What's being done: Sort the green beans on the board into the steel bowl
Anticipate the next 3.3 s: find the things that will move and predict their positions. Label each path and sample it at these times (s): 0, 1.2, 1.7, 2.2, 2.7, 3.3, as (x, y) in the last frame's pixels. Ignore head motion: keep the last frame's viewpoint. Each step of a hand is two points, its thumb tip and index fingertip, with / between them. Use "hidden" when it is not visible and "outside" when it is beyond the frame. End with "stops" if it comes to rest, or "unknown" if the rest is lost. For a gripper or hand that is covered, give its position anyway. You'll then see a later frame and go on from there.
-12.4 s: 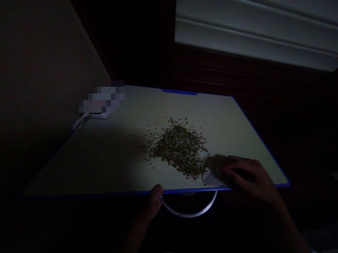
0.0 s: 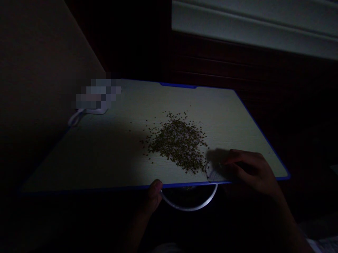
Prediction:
small clear plastic scoop: (214, 171) (214, 173) (211, 172) (215, 162) stops
right hand: (229, 167)/(225, 169) (227, 168)/(222, 171) (228, 168)/(223, 170) (232, 158)/(228, 158) stops

